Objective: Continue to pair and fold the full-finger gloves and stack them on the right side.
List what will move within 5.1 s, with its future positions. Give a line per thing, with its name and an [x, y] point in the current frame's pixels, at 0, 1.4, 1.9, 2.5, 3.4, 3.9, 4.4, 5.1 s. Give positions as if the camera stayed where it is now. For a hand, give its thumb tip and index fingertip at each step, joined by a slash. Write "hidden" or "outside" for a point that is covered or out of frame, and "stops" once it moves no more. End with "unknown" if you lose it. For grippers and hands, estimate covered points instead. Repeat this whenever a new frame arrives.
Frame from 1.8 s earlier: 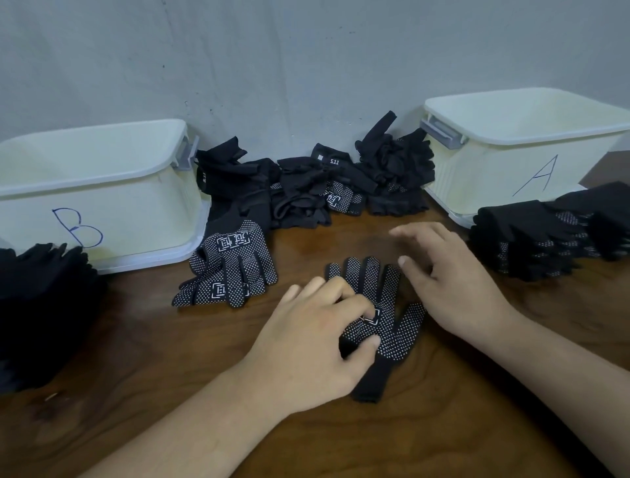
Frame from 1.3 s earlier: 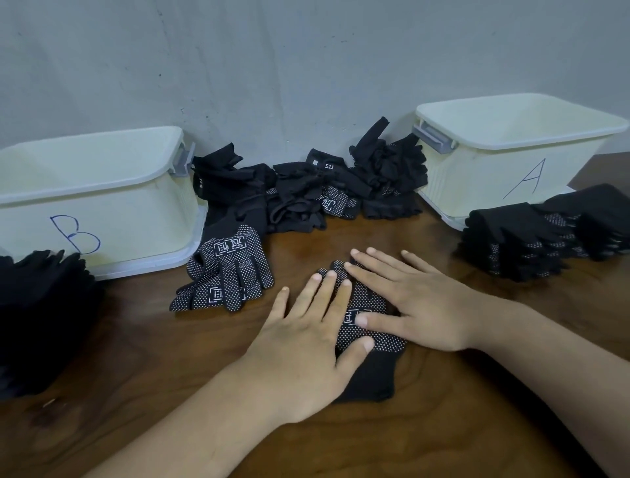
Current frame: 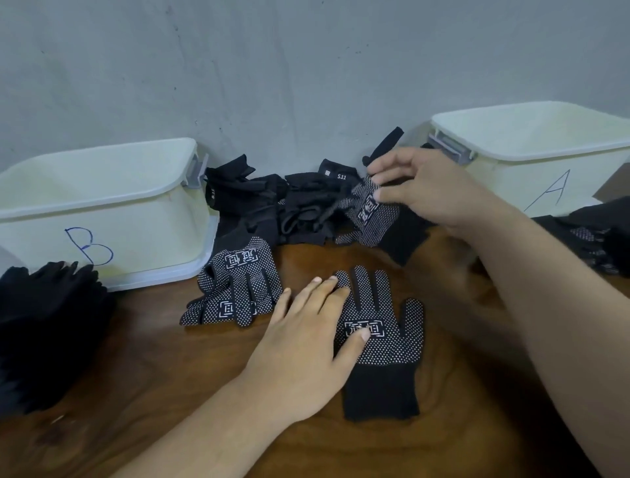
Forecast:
black full-finger glove with white dots: [379, 217] [385, 170] [283, 240] [286, 234] [347, 216] [349, 217] [357, 302] [371, 316]
left hand: [366, 323]/[351, 276] [365, 309]/[348, 259] [241, 169]/[267, 171] [254, 162]/[250, 210] [314, 273]/[306, 292] [312, 273]/[297, 291] [312, 284]/[303, 301] [354, 350]/[334, 278]
right hand: [374, 198]/[368, 177] [394, 121]/[390, 101] [282, 179]/[277, 163] [302, 157]/[312, 195] [358, 159]/[360, 193] [364, 168]/[376, 207] [382, 317]/[371, 305] [395, 349]/[360, 318]

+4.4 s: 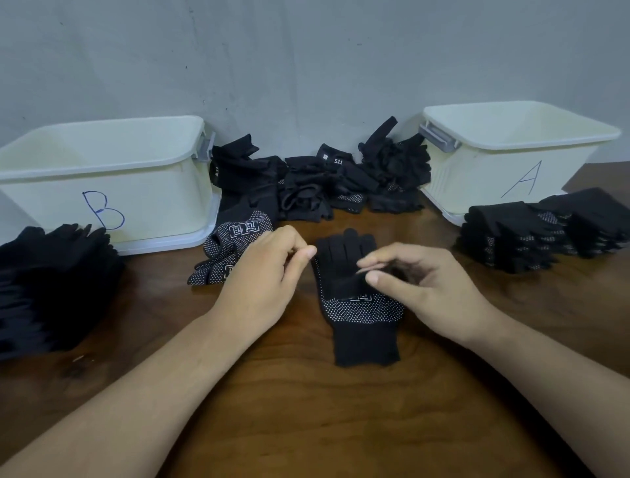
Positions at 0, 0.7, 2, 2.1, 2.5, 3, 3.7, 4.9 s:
black full-finger glove with white dots: [362, 313] [362, 313] [369, 295] [369, 296] [366, 295] [366, 295] [366, 295] [357, 288]
black full-finger glove with white dots: [349, 266] [360, 283] [364, 288] [364, 288] [364, 289] [364, 289] [364, 289] [357, 282]
left hand: [310, 249]/[302, 264] [345, 306]/[330, 246] [352, 303]/[338, 283] [350, 303]/[339, 280] [372, 316]/[350, 256] [397, 283]/[375, 241] [403, 255]/[382, 223] [340, 326]/[353, 311]
right hand: [370, 277]/[361, 267] [380, 307]/[351, 282] [373, 343]/[351, 305] [374, 342]/[351, 304] [387, 299]/[372, 257] [416, 265]/[403, 241] [415, 267]/[402, 242] [375, 322]/[374, 319]

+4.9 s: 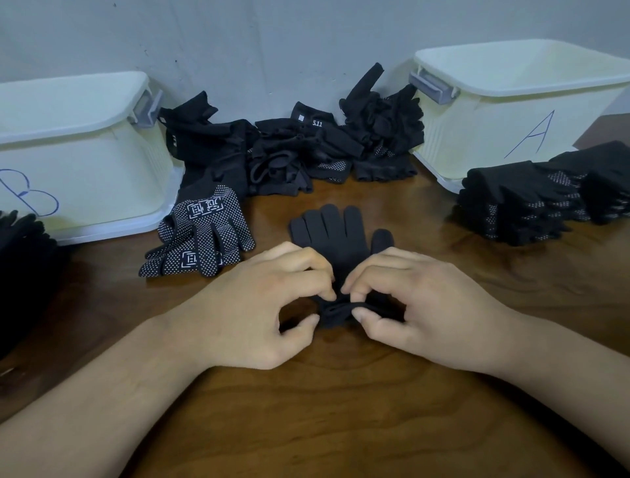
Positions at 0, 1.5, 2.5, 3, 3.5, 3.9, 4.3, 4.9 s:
black full-finger glove with white dots: [338, 271] [347, 270] [351, 277] [357, 279] [344, 264] [361, 241] [475, 171] [526, 165]
black full-finger glove with white dots: [338, 264] [347, 270] [351, 277] [357, 279] [344, 264] [361, 241] [475, 171] [525, 168]
left hand: [316, 318]/[331, 300] [327, 279]/[311, 232] [336, 260]/[336, 255] [338, 266]/[361, 236] [326, 268]/[341, 224] [328, 250]/[348, 217] [447, 179]/[461, 152] [484, 137]/[512, 140]
right hand: [355, 312]/[355, 309] [364, 256]/[374, 243] [364, 272]/[351, 269] [385, 245]/[368, 225] [389, 252]/[365, 243] [399, 235]/[387, 213] [516, 152]/[508, 138] [563, 153]/[550, 144]

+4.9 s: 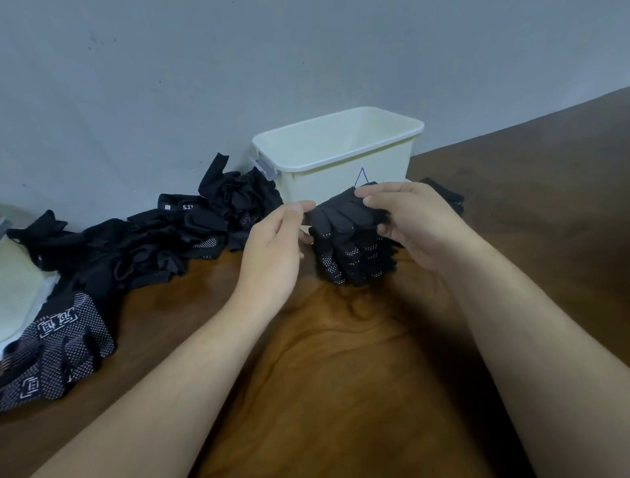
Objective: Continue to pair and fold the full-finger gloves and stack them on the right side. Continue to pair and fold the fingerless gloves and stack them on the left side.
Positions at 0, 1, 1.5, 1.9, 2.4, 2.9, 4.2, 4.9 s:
black full-finger glove with white dots: [346, 217] [347, 231] stops
black full-finger glove with white dots: [346, 219] [347, 233] stops
black fingerless glove: hidden hidden hidden [130, 231] [123, 240] [141, 293] [177, 334] [184, 344]
left hand: [291, 208]/[316, 204] [260, 257]/[278, 253] [139, 335]/[158, 327] [135, 320]/[142, 320] [129, 317]/[128, 322] [143, 345]/[139, 293] [163, 342]/[174, 331] [164, 343]/[170, 317]
right hand: [369, 203]/[357, 197] [320, 246]/[305, 229] [250, 271]/[238, 254] [172, 277]/[163, 256] [172, 258]/[156, 240] [180, 323]/[162, 309] [182, 325]/[179, 306] [227, 293]/[193, 296]

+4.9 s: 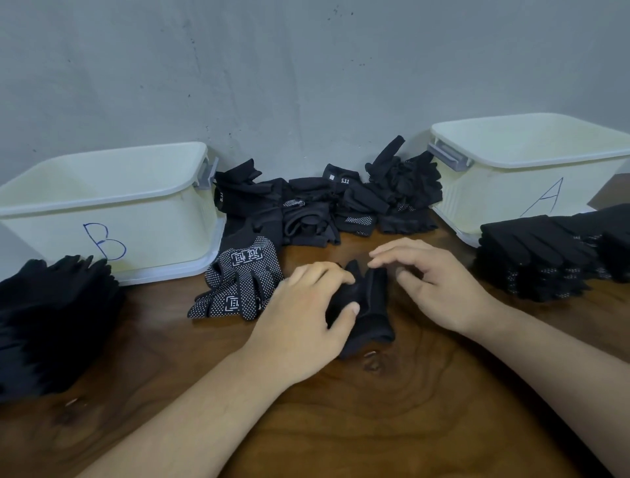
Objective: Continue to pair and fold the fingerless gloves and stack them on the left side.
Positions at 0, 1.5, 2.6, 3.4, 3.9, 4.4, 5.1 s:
black fingerless glove: [359, 307] [369, 324] stops
black fingerless glove with 5.11 strap: hidden hidden [260, 198] [263, 200] [306, 154] [314, 121] [378, 191]
black fingerless glove: [243, 189] [232, 181] [233, 238] stops
left hand: [356, 301]/[354, 279] [326, 286]/[316, 272] [330, 288]/[321, 272] [328, 288]/[321, 274] [328, 286]/[322, 270] [329, 287]/[330, 267] [387, 331]/[405, 310]
right hand: [398, 271]/[371, 266] [235, 171]/[246, 176] [288, 180]/[267, 173] [306, 216]/[302, 210] [318, 129]/[316, 136] [349, 100]/[334, 67] [395, 175]/[385, 153]

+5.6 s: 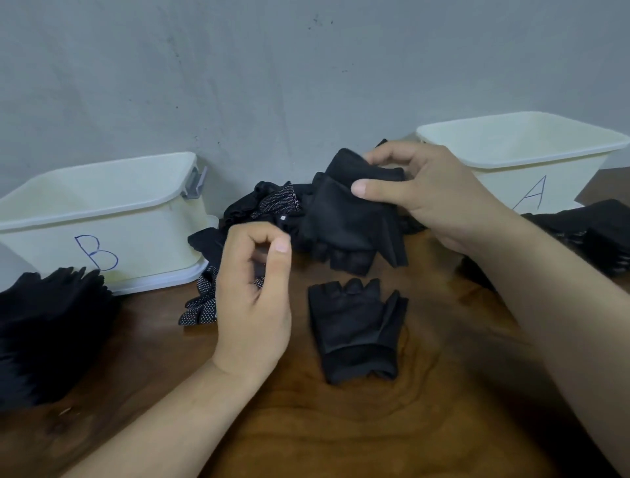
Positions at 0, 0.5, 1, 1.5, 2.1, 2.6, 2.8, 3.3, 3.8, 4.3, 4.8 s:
black fingerless glove with 5.11 strap: [352, 212] [310, 272] [301, 263] [323, 223] [336, 226] [338, 209] [341, 213] [344, 225] [342, 250] [351, 315] [358, 312]
left hand: [280, 239]/[289, 240] [281, 207]/[293, 229] [259, 196]/[267, 221] [329, 243]/[312, 218] [346, 283]/[335, 245] [347, 279]/[317, 246] [357, 287]/[330, 252] [312, 271]/[301, 254] [312, 283]/[306, 275] [306, 286]/[305, 275] [361, 369]/[348, 308]
right hand: [359, 187]/[360, 176] [320, 241]/[303, 195] [302, 230]/[309, 233] [342, 185]/[334, 191] [359, 177]/[352, 184] [373, 169]/[363, 176] [372, 172]/[361, 177] [360, 201]/[360, 213] [356, 245]/[356, 241] [383, 338]/[361, 303] [409, 312]/[399, 304]

